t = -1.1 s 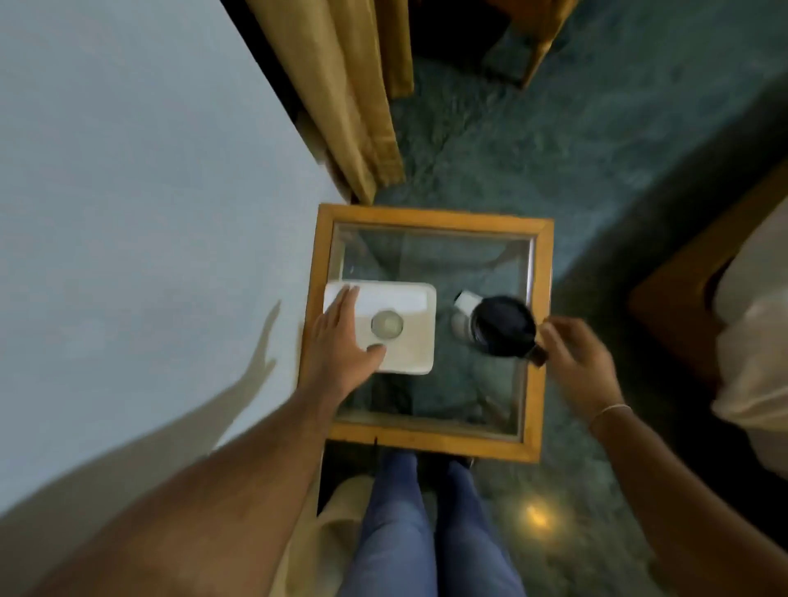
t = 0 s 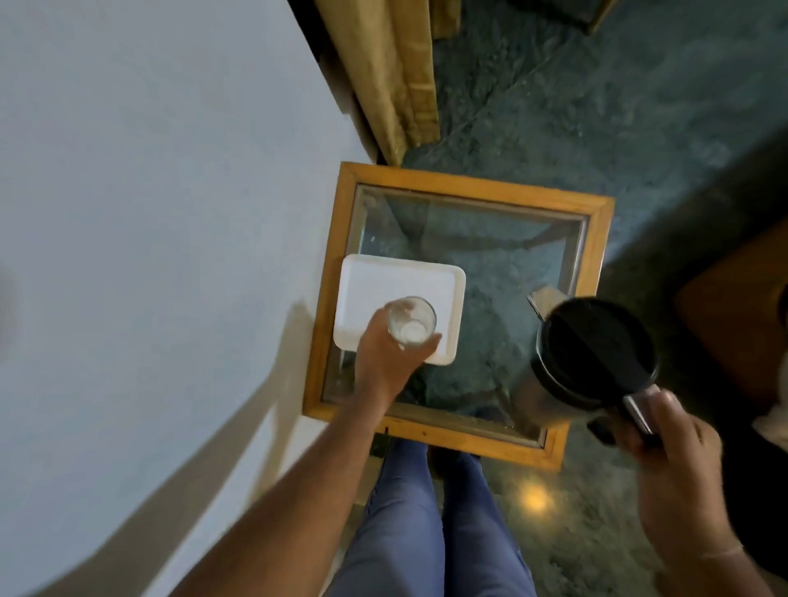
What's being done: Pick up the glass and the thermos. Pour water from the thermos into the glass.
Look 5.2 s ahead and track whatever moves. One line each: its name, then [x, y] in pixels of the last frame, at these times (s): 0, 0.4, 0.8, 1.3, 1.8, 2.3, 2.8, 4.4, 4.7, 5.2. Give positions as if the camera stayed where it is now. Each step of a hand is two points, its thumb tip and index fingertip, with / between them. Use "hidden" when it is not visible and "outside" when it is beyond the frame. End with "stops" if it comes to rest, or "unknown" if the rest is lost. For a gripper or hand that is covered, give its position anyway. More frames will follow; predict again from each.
clear drinking glass: [411, 322] [421, 356] [461, 496] hidden hidden hidden hidden hidden hidden hidden
steel thermos with black lid: [576, 367] [749, 519] hidden hidden hidden hidden hidden hidden hidden hidden

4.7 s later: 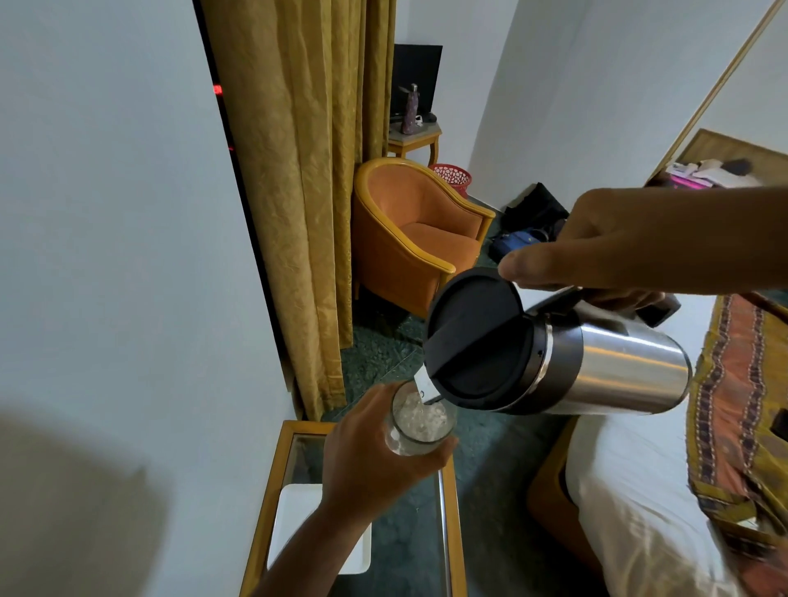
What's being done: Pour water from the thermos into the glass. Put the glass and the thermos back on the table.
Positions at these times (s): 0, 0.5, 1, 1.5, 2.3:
clear drinking glass: [420, 418] [378, 441] [329, 515] [323, 514] [329, 519]
steel thermos with black lid: [560, 356] [483, 426] [433, 480] [415, 494] [419, 497]
left hand: [453, 437]/[415, 392] [416, 459]/[384, 416] [354, 524]/[327, 501] [345, 521]/[320, 503] [346, 519]/[325, 505]
right hand: [494, 270]/[605, 295] [545, 336]/[544, 415] [470, 469]/[467, 490] [451, 499]/[447, 510] [451, 507]/[451, 518]

